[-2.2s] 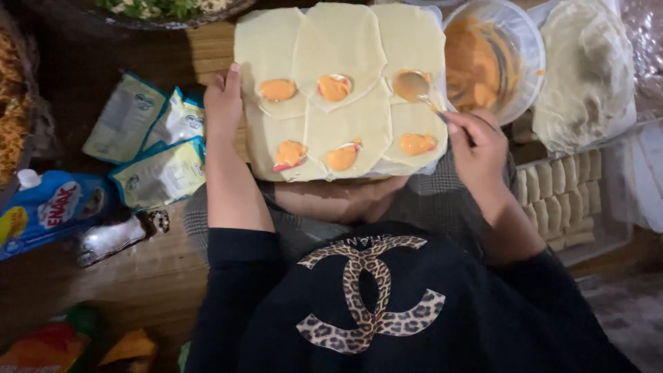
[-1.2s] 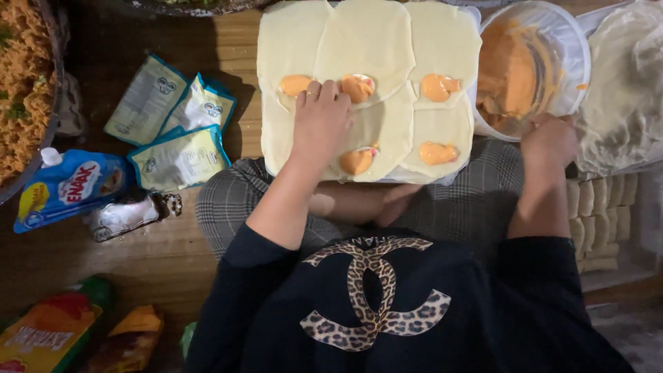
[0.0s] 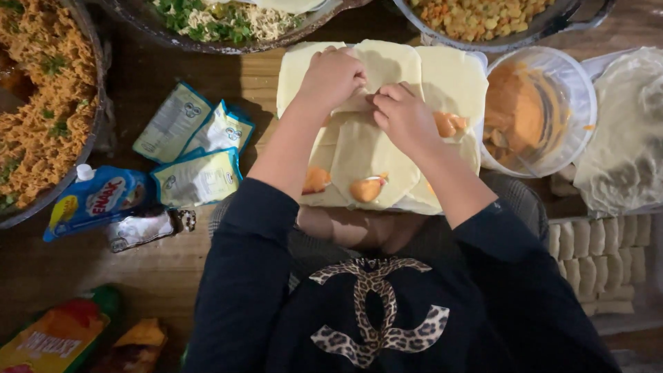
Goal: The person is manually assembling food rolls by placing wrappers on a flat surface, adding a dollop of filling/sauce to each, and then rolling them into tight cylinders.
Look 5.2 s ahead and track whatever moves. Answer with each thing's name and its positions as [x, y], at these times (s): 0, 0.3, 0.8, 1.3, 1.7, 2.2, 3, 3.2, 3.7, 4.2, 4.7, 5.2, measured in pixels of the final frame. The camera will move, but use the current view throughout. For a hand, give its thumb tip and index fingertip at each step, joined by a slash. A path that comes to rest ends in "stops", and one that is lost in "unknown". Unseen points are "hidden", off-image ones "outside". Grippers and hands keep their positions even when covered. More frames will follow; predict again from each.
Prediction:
spring roll wrapper with filling: [381, 79] [367, 81] [376, 91] [389, 89] [388, 89] [380, 92] [383, 91] [382, 92] [382, 91] [383, 91] [387, 88] [388, 78]
left hand: [347, 82]/[346, 92] [326, 83]/[319, 83] [335, 93]/[335, 90] [374, 115]/[373, 123] [390, 143]/[387, 118] [356, 108]/[352, 107] [362, 117]/[364, 109] [358, 125]/[361, 105] [359, 103]/[360, 103] [362, 130]/[362, 104] [366, 93]/[373, 76] [365, 95]/[370, 84]
right hand: [377, 110]/[373, 101] [360, 114]/[358, 114] [406, 117]/[404, 99] [412, 128]/[415, 124] [407, 115]/[408, 113] [390, 121]/[385, 118] [383, 122]/[389, 110] [385, 127]/[390, 108] [396, 96]/[391, 84] [378, 131]/[388, 108] [394, 114]/[401, 103] [387, 107]/[391, 90]

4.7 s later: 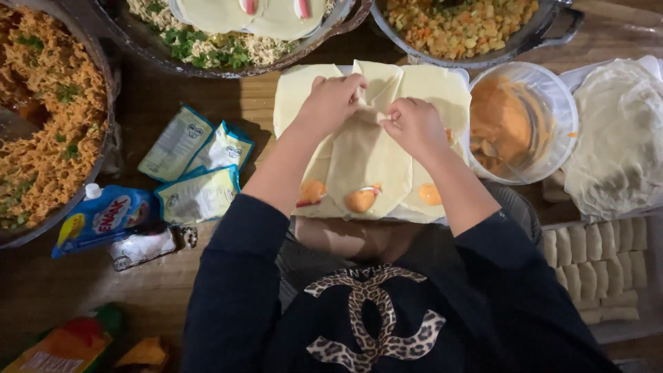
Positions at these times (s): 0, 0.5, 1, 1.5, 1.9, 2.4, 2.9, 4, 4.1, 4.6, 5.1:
spring roll wrapper with filling: [375, 99] [375, 91] [379, 82] [379, 78] [377, 80] [380, 83] [378, 78] [394, 124] [393, 143] [425, 216] [461, 250]
left hand: [356, 106]/[362, 90] [356, 108]/[360, 97] [354, 77]/[364, 91] [361, 78]/[370, 73] [355, 90]/[359, 80] [366, 93]/[365, 79] [359, 78]/[360, 72] [362, 86]/[412, 90] [339, 105]/[415, 115] [334, 197]/[432, 169] [376, 237]/[493, 233]
right hand: [384, 124]/[390, 114] [377, 117]/[380, 102] [398, 82]/[394, 88] [394, 87]/[386, 68] [394, 95]/[392, 79] [393, 97]/[393, 79] [395, 80]/[393, 77] [391, 108]/[396, 89] [412, 112]/[406, 91] [424, 303]/[445, 214] [465, 261]/[475, 264]

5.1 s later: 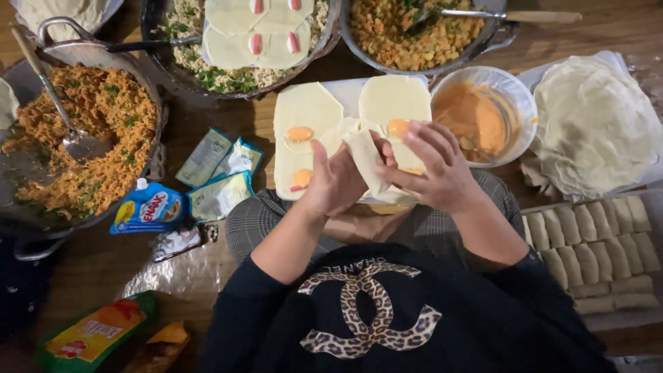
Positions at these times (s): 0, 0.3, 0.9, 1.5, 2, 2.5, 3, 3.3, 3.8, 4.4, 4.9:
spring roll wrapper with filling: [366, 160] [375, 176] [378, 175] [369, 174] [411, 154] [412, 152] [405, 148] [407, 149] [527, 176] [627, 212] [629, 205]
left hand: [302, 148]/[383, 143] [392, 182]/[389, 165] [390, 189]/[393, 173] [324, 139]/[388, 150] [379, 185]/[383, 185] [402, 187]/[399, 172] [392, 176]/[382, 171] [384, 176]/[380, 176] [370, 181]/[370, 180] [347, 182]/[349, 180] [344, 180]/[344, 181]
right hand: [380, 177]/[376, 168] [408, 190]/[405, 162] [392, 173]/[391, 168] [379, 198]/[376, 170] [427, 140]/[416, 145] [426, 147]/[404, 141] [419, 150]/[415, 133] [416, 152]/[413, 143] [516, 174]/[522, 163] [619, 221]/[639, 211] [626, 219]/[623, 207]

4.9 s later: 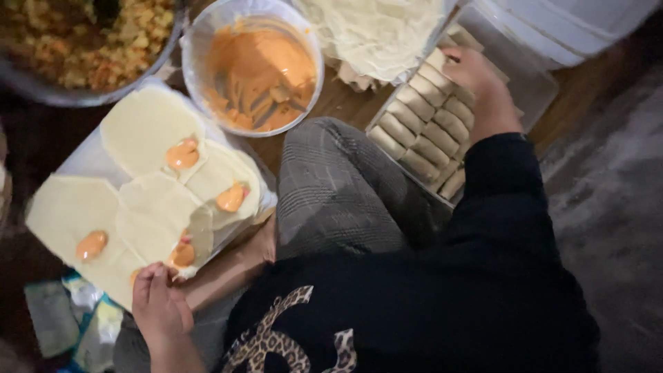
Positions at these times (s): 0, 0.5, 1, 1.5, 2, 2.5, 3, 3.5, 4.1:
spring roll wrapper with filling: [166, 223] [166, 223] [158, 227] [157, 221] [148, 224] [141, 230] [155, 221] [142, 227] [152, 219]
left hand: [158, 268]/[157, 270] [156, 292]/[147, 293] [151, 300]/[145, 301] [142, 290]/[135, 291] [127, 292]/[122, 288] [107, 310]/[116, 311] [127, 307]/[132, 302] [132, 306]/[131, 299] [136, 304]/[131, 295]
right hand: [448, 68]/[441, 53] [320, 111]/[308, 101] [181, 285]/[179, 278] [160, 260]/[156, 256] [141, 289]/[129, 285] [148, 279]/[124, 285] [181, 245]/[184, 243] [147, 279]/[150, 275] [175, 248]/[159, 250]

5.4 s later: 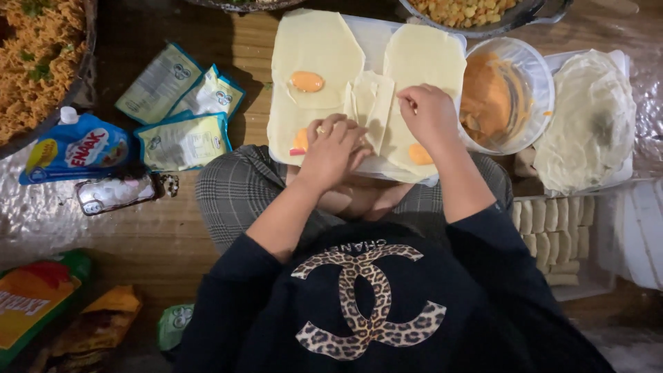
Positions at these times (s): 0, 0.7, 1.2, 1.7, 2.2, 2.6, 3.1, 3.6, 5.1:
spring roll wrapper with filling: [371, 110] [370, 110] [363, 118] [362, 119] [366, 113] [369, 113] [371, 111] [372, 106] [382, 76]
left hand: [367, 153]/[363, 131] [352, 133]/[349, 115] [353, 144]/[352, 133] [354, 147]/[350, 135] [353, 154]/[351, 137] [353, 152]/[352, 137] [355, 127]/[348, 123] [350, 114]/[346, 111] [361, 88]/[363, 72]
right hand: [402, 102]/[400, 98] [385, 91]/[390, 90] [356, 94]/[362, 95] [353, 100]/[359, 99] [368, 110]/[371, 106] [369, 149]/[373, 138] [382, 131]/[385, 127] [385, 124]/[386, 114] [401, 85]/[402, 73]

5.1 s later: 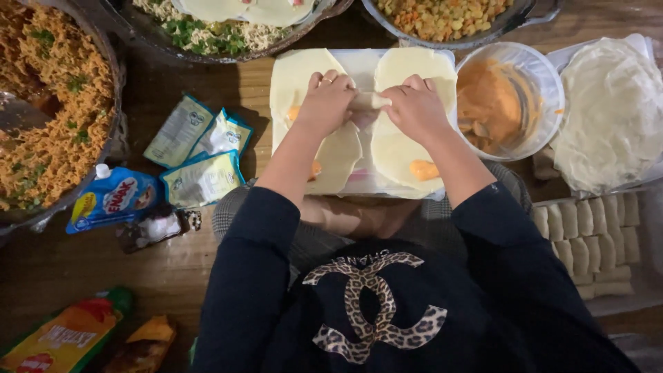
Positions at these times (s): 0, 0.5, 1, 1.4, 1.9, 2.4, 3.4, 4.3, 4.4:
spring roll wrapper with filling: [369, 102] [372, 85] [384, 136] [408, 149] [434, 161] [431, 162] [438, 166] stops
left hand: [350, 115]/[351, 100] [371, 104]/[374, 72] [345, 120]/[390, 117] [350, 132]/[397, 138] [380, 150]/[432, 125] [380, 152]/[438, 137] [392, 148]/[437, 130] [397, 147]/[434, 135] [396, 148]/[436, 137]
right hand: [387, 108]/[387, 97] [375, 93]/[379, 71] [379, 201]/[383, 123] [406, 202]/[425, 116] [452, 151]/[457, 155] [463, 159]/[465, 159] [473, 152]/[471, 154] [464, 159]/[466, 149] [459, 157]/[464, 155]

